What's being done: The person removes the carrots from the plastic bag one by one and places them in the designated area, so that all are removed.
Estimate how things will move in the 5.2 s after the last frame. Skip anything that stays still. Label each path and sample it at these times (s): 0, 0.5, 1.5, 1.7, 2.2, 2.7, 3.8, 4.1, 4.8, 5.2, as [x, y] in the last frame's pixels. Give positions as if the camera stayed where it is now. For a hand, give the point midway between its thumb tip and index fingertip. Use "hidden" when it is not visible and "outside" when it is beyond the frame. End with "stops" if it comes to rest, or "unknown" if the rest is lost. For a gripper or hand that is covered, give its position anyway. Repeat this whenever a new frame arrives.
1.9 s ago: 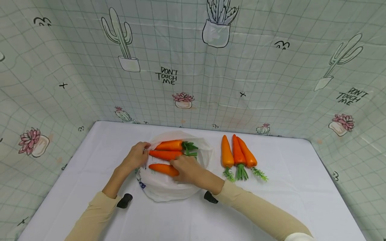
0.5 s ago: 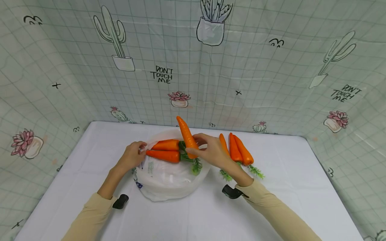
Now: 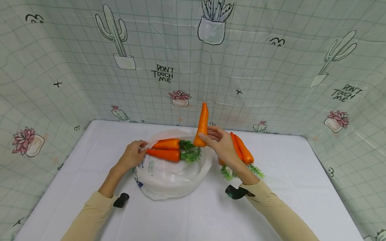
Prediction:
orange carrot with feathery leaves: [203, 127] [215, 127] [242, 133] [245, 134] [253, 135] [261, 139] [260, 152] [257, 153] [255, 156] [260, 156]
left hand: [149, 148] [149, 147] [149, 148] [149, 148] [149, 147] [149, 148] [149, 148] [150, 147] [156, 141] [157, 143]
right hand: [205, 131] [218, 129] [243, 135] [247, 137] [257, 139] [266, 142] [263, 151] [260, 152] [258, 155] [260, 150]

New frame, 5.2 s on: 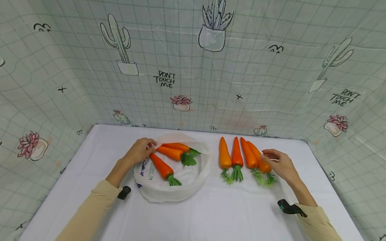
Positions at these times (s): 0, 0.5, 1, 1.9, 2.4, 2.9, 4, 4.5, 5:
red-orange carrot with green stalks: [162, 167] [162, 167] [162, 167] [162, 167] [162, 167] [162, 167] [163, 169] [164, 173] [171, 166]
left hand: [158, 147] [157, 148] [156, 149] [158, 152] [159, 148] [162, 144] [160, 136] [158, 137] [158, 139]
right hand: [261, 153] [254, 148] [232, 144] [196, 143] [182, 151] [172, 161] [166, 174] [171, 176] [176, 171]

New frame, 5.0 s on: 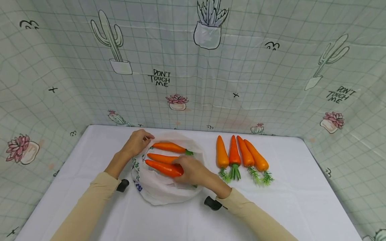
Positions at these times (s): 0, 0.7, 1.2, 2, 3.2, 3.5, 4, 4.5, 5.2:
red-orange carrot with green stalks: [166, 169] [178, 146] [192, 132] [210, 127] [246, 133] [254, 137] [267, 144] [271, 149] [267, 156]
right hand: [173, 172] [181, 152] [194, 138] [213, 132] [250, 138] [257, 142] [270, 148] [275, 152] [272, 157]

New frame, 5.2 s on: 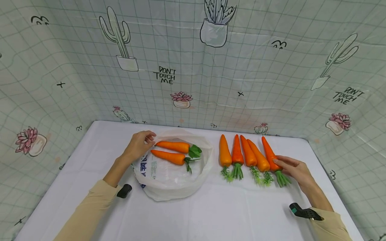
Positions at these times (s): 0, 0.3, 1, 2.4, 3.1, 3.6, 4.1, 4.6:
right hand: [276, 158] [273, 158] [272, 156] [249, 141] [230, 136] [213, 133] [197, 135] [183, 140]

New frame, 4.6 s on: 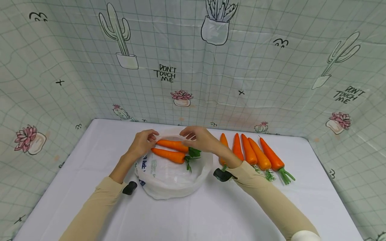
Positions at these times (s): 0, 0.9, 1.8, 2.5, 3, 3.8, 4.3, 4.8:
orange carrot with broad leaves: [170, 156] [168, 155] [170, 151] [186, 140] [198, 126] [220, 125] [234, 130] [248, 133]
right hand: [183, 139] [170, 154] [175, 154] [188, 142] [201, 128] [224, 126] [239, 130] [252, 133]

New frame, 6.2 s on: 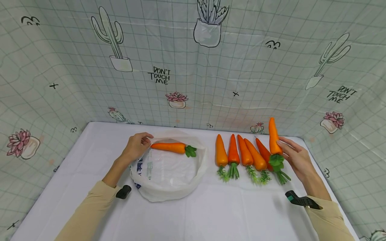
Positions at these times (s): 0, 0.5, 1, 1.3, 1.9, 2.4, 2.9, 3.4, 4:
orange carrot with broad leaves: [274, 138] [282, 141] [279, 149] [277, 153] [273, 155] [275, 155] [279, 157] stops
right hand: [278, 139] [284, 142] [279, 147] [279, 150] [277, 153] [278, 152] [277, 147] [268, 141] [251, 137]

